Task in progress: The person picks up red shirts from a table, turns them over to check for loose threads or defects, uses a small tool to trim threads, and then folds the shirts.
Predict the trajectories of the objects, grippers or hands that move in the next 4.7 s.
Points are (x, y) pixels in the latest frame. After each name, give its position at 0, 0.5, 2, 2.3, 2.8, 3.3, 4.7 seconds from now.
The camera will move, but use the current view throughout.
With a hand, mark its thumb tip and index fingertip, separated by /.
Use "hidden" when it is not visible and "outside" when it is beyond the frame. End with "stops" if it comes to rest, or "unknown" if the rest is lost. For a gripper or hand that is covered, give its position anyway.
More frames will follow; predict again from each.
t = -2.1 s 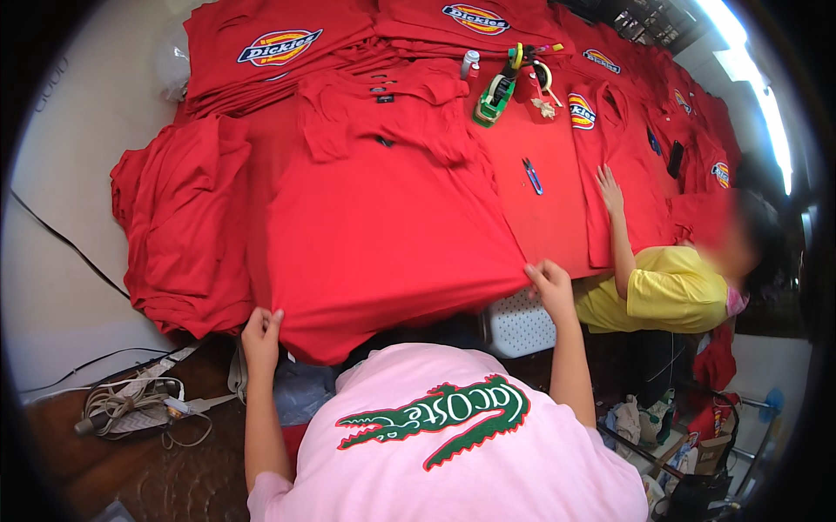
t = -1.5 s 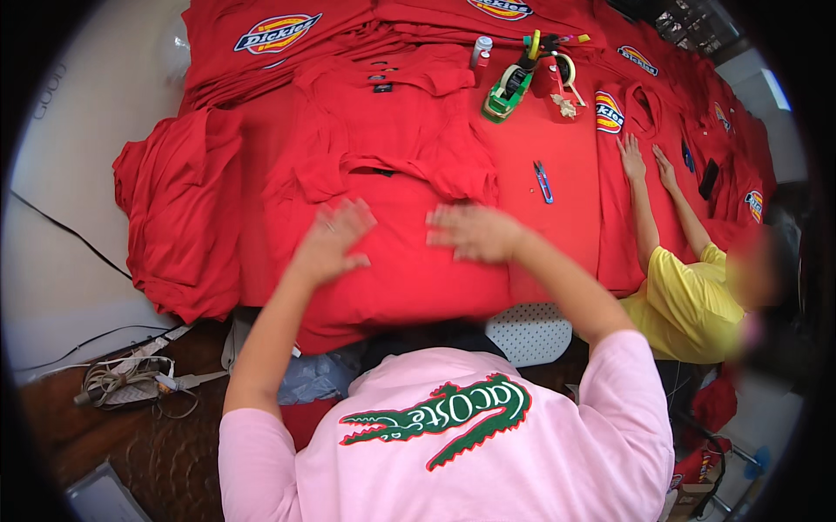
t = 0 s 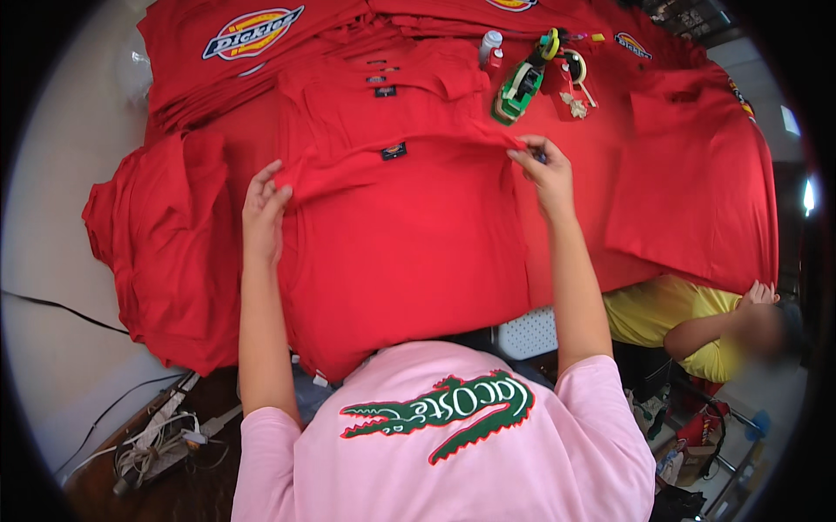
red sleeveless Dickies shirt: (405, 235) (411, 286) (416, 272) (410, 279) (406, 276) (407, 270) (444, 270)
blue thread snips: (538, 155) (549, 261) (537, 279) (545, 241) (437, 308) (565, 258) (538, 286)
left hand: (292, 192)/(278, 164) (316, 332)/(313, 315) (402, 331)/(397, 316) (300, 282)/(297, 284) (303, 302)/(302, 296) (298, 294)/(295, 300) (490, 292)/(487, 276)
right hand: (513, 157)/(517, 150) (537, 262)/(539, 253) (518, 280)/(527, 262) (521, 230)/(524, 228) (423, 302)/(416, 288) (542, 259)/(546, 244) (514, 281)/(514, 272)

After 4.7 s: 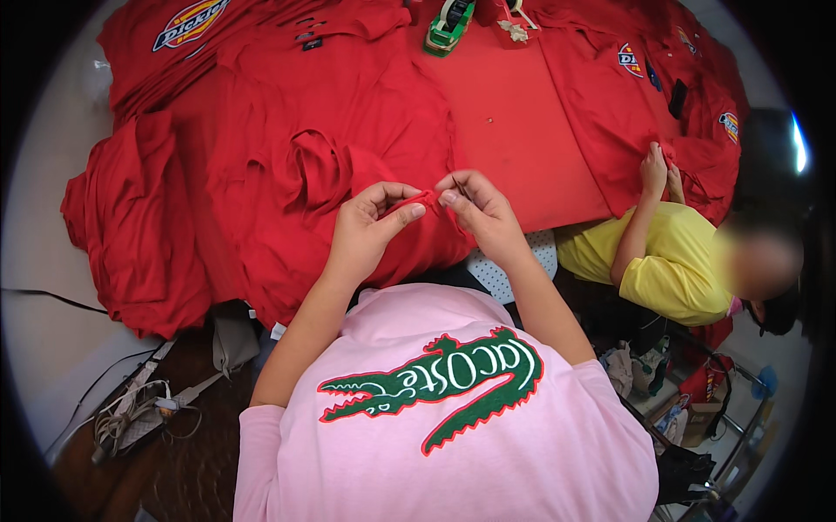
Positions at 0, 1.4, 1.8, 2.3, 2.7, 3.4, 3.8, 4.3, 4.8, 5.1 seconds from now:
red sleeveless Dickies shirt: (372, 196) (375, 200) (359, 245) (346, 160) (347, 166) (340, 142) (335, 141) (343, 136) (334, 137) (335, 138)
blue thread snips: (458, 188) (446, 212) (503, 268) (505, 78) (484, 180) (479, 172) (460, 162) (518, 212) (454, 154) (451, 180)
left hand: (417, 209)/(415, 194) (389, 228)/(397, 187) (227, 332)/(248, 294) (243, 116)/(236, 87) (260, 235)/(251, 221) (261, 249)/(247, 228) (258, 250)/(249, 233) (251, 243)/(249, 228) (429, 166)/(427, 161) (419, 159)/(416, 159)
right hand: (444, 195)/(446, 188) (432, 215)/(439, 220) (477, 271)/(468, 262) (479, 79)/(476, 75) (470, 181)/(485, 177) (477, 181)/(475, 154) (448, 164)/(450, 154) (511, 219)/(520, 214) (446, 161)/(447, 147) (443, 184)/(449, 179)

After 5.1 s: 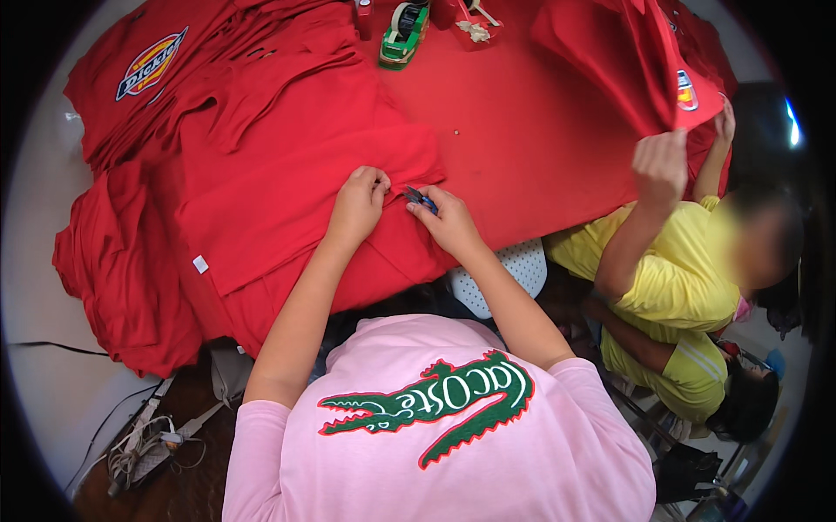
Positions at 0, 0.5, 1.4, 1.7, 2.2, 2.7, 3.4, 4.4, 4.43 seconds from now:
red sleeveless Dickies shirt: (298, 170) (299, 173) (287, 170) (283, 171) (275, 192) (288, 173) (275, 175) (280, 156) (279, 154)
blue thread snips: (421, 200) (406, 194) (479, 166) (454, 157) (465, 166) stops
left hand: (384, 182)/(382, 182) (385, 183)/(383, 179) (278, 313)/(274, 300) (242, 295)/(222, 276) (190, 321)/(192, 316) (234, 226)/(234, 219) (289, 228)/(285, 223) (223, 270)/(215, 258) (228, 270)/(221, 257)
right hand: (411, 206)/(418, 198) (394, 197)/(412, 200) (472, 175)/(480, 155) (444, 179)/(434, 160) (465, 206)/(469, 206) (381, 168)/(380, 158) (365, 217)/(358, 213) outside outside

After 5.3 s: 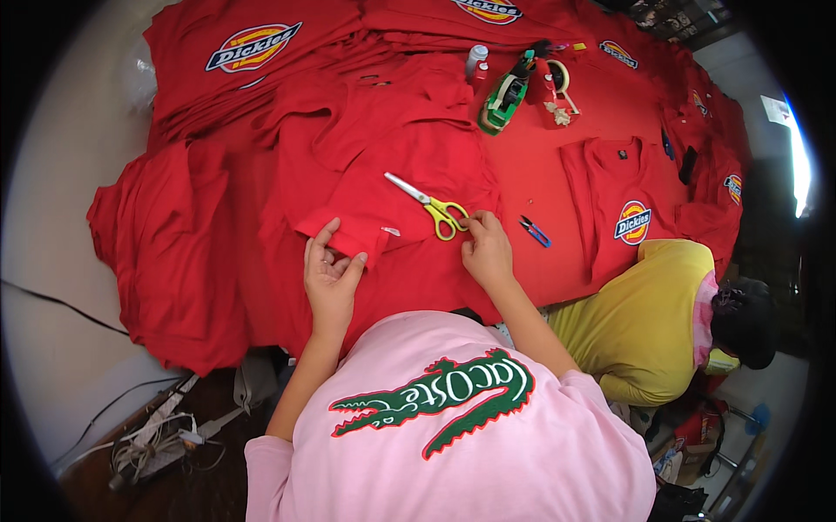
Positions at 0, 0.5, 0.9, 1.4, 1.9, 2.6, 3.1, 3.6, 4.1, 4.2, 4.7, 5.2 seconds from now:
blue thread snips: (536, 232) (536, 232) (536, 232) (536, 232) (536, 232) (536, 232) (536, 232) (536, 232) (536, 232) (535, 232) (532, 233) (407, 275)
yellow-handled scissors: (430, 204) (431, 223) (414, 260) (407, 266) (403, 256) (402, 253) (407, 252) (398, 251) (477, 179) (510, 175) (528, 180) (528, 180)
left hand: (362, 256)/(338, 221) (363, 261)/(339, 224) (355, 260)/(339, 234) (367, 260)/(342, 220) (368, 255)/(333, 209) (365, 248)/(334, 207) (368, 248)/(335, 207) (367, 252)/(322, 207) (353, 238)/(331, 210) (348, 235)/(324, 214) (357, 256)/(344, 244) (365, 264)/(358, 260)
right hand: (471, 240)/(466, 224) (441, 243)/(438, 246) (432, 293)/(439, 277) (429, 295)/(439, 273) (425, 288)/(438, 267) (424, 285)/(434, 262) (431, 283)/(440, 269) (419, 283)/(430, 264) (485, 211)/(493, 208) (518, 198)/(529, 192) (529, 234)/(535, 225) (398, 282)/(408, 270)

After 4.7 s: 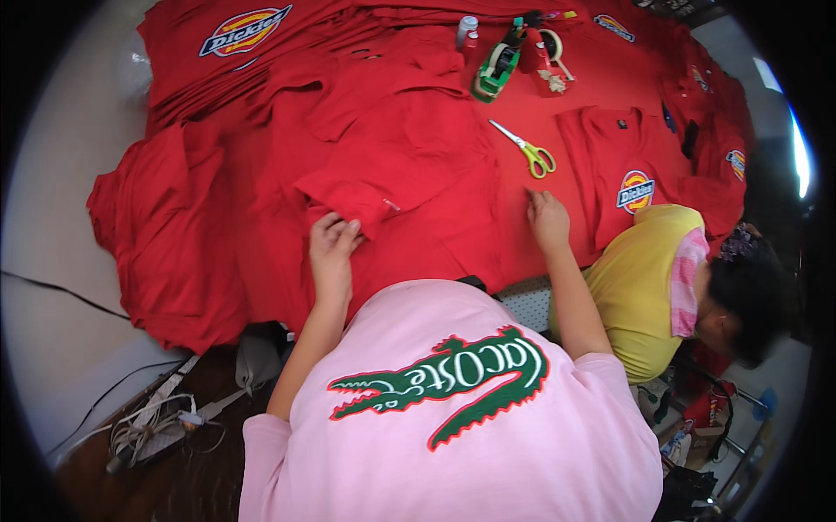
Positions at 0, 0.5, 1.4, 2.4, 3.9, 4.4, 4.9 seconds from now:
red sleeveless Dickies shirt: (379, 144) (377, 148) (378, 155) (377, 186) (422, 202) (401, 247) (362, 230)
blue thread snips: (532, 200) (398, 238) (408, 234) (530, 211) stops
left hand: (352, 223)/(339, 213) (358, 227)/(352, 224) (358, 231)/(355, 226) (352, 314)/(347, 306) (401, 222)/(388, 198) (185, 261)/(181, 247) (180, 298)/(166, 272)
right hand: (529, 202)/(534, 193) (392, 244)/(403, 232) (401, 239)/(409, 235) (437, 224)/(438, 202) (552, 127)/(514, 145) (596, 247)/(581, 202) (590, 193)/(575, 188)

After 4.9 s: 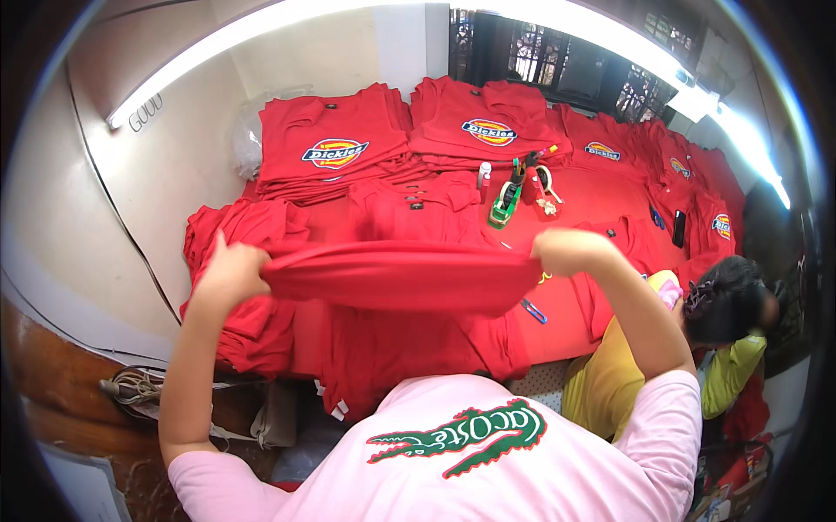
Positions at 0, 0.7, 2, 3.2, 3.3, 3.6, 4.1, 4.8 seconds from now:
red sleeveless Dickies shirt: (405, 274) (384, 152) (415, 275) (409, 291) (407, 292) (409, 292) (414, 271) (413, 264)
blue thread snips: (533, 311) (533, 311) (533, 311) (533, 311) (533, 311) (535, 309) (467, 299) (419, 313)
right hand: (557, 260)/(549, 263) (697, 87)/(683, 54) (509, 338)/(506, 323) (537, 349)/(532, 340) (537, 349)/(532, 339) (547, 314)/(551, 298) (471, 298)/(465, 297) (415, 319)/(418, 317)

